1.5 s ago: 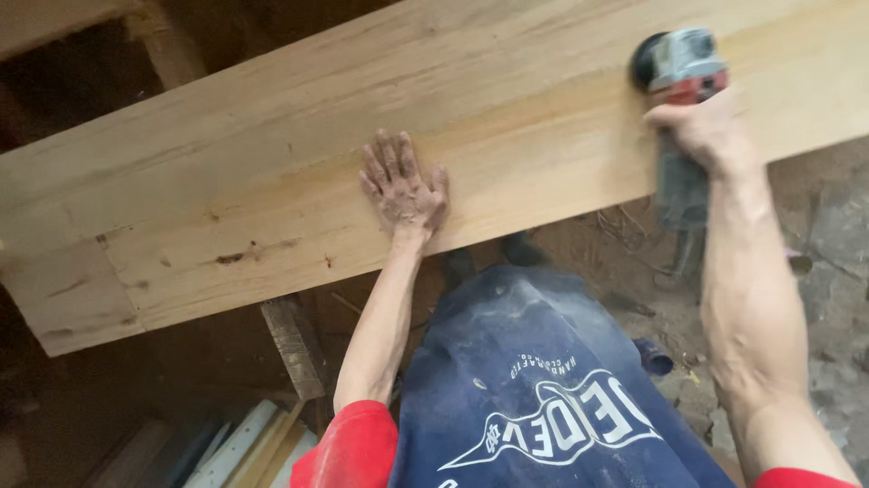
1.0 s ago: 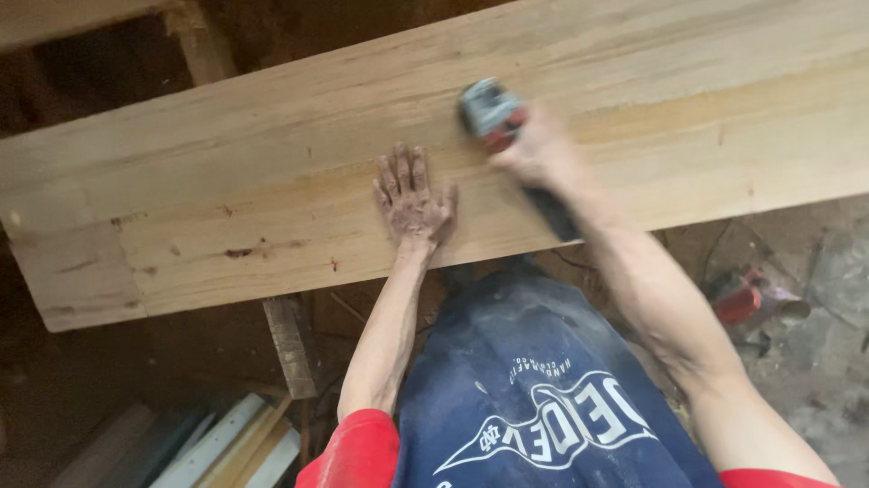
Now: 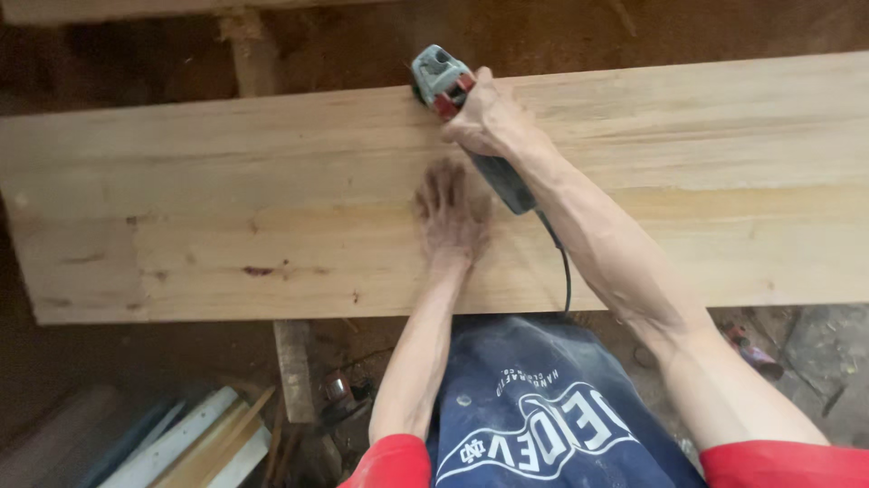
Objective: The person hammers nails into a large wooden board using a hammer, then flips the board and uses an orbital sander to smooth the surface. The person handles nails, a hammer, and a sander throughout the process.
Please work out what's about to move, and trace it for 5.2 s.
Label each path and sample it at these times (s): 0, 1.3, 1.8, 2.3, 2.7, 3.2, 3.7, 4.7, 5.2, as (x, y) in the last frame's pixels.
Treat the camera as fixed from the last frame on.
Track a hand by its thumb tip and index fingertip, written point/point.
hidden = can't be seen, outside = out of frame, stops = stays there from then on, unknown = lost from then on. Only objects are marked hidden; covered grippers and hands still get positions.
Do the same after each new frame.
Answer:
grey and red corded sander: (470, 122) (448, 191) (341, 194) (422, 142) (222, 148) (472, 136) (357, 196) (377, 318) (328, 342)
left hand: (490, 202)/(457, 165) (368, 210)/(333, 179) (293, 208)/(255, 188) (303, 204)/(254, 181) (317, 214)/(275, 185) (305, 209)/(257, 184) (315, 201)/(278, 176) (261, 280)/(226, 254) (256, 277)/(224, 250)
right hand: (451, 133)/(482, 90) (421, 200)/(432, 170) (317, 202)/(358, 166) (395, 141)/(410, 115) (200, 160)/(236, 109) (443, 139)/(467, 116) (337, 205)/(347, 179) (350, 327)/(370, 290) (300, 352)/(337, 314)

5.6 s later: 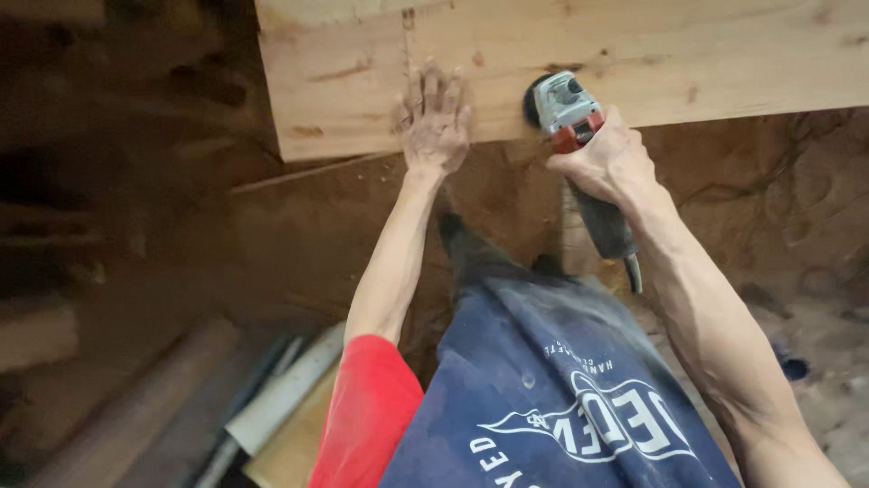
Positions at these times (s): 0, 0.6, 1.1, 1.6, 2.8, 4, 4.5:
grey and red corded sander: (584, 156) (528, 175) (618, 161) (452, 138) (448, 120) (393, 33) (296, 29)
left hand: (461, 114)/(450, 78) (371, 93)/(349, 58) (374, 90)/(351, 56) (358, 94)/(337, 63) (358, 94)/(340, 66) (351, 90)/(309, 75) (360, 92)/(325, 76)
right hand: (554, 163)/(598, 127) (502, 184)/(552, 156) (588, 154)/(643, 130) (424, 156)/(463, 112) (427, 143)/(450, 93) (367, 49)/(389, 2) (274, 54)/(282, 16)

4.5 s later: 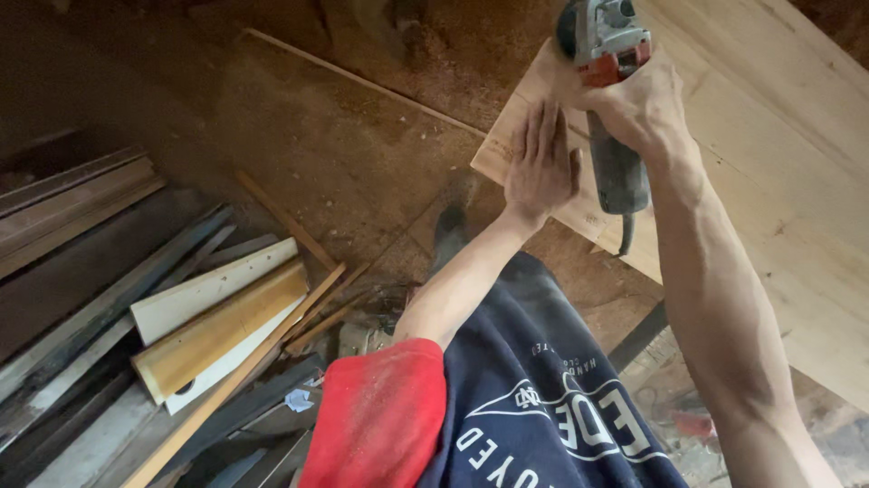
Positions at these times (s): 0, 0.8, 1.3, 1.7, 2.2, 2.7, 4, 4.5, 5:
grey and red corded sander: (612, 92) (774, 263) (681, 271) (636, 274) (657, 276) (579, 251) (585, 262) (507, 196) (577, 252)
left hand: (575, 153)/(554, 110) (566, 147)/(549, 106) (540, 192)/(528, 157) (547, 194)/(532, 155) (546, 196)/(531, 157) (565, 202)/(559, 168) (623, 272)/(627, 263) (544, 190)/(554, 184) (617, 258)/(623, 249)
right hand: (572, 95)/(602, 60) (747, 249)/(776, 227) (646, 283)/(667, 245) (619, 285)/(652, 243) (618, 286)/(655, 250) (556, 261)/(601, 231) (560, 270)/(593, 252) (491, 204)/(532, 194) (559, 260)/(586, 239)

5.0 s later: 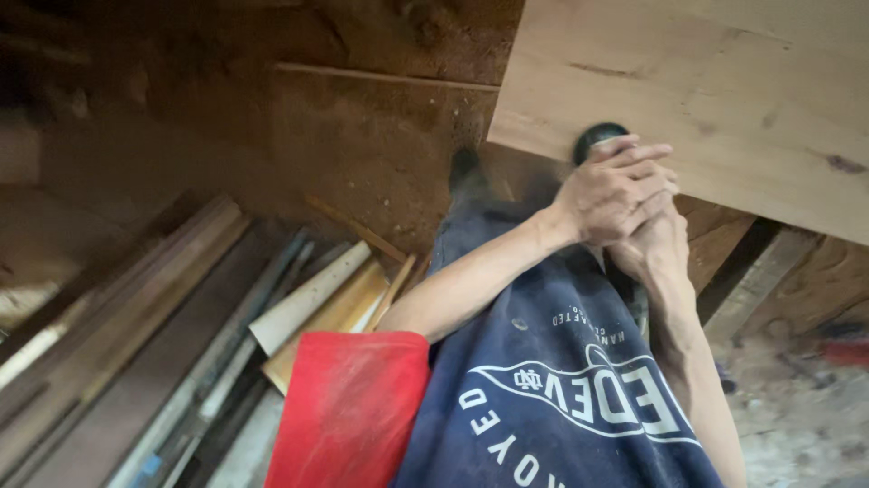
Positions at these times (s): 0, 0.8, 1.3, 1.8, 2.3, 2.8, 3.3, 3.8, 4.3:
grey and red corded sander: (619, 203) (553, 142) (627, 25) (711, 112) (746, 221) (563, 162) (696, 231) (833, 261) (689, 161)
left hand: (662, 201)/(670, 189) (584, 113)/(594, 98) outside (773, 79)/(778, 67) (814, 212)/(823, 202) (592, 138)/(601, 134) (754, 234)/(763, 228) outside (743, 165)/(753, 126)
right hand: (602, 216)/(630, 186) (540, 149)/(547, 118) (604, 30)/outside (691, 111)/(727, 72) (734, 213)/(765, 202) (548, 168)/(580, 144) (685, 229)/(709, 231) (817, 261)/(846, 244) (674, 162)/(694, 138)

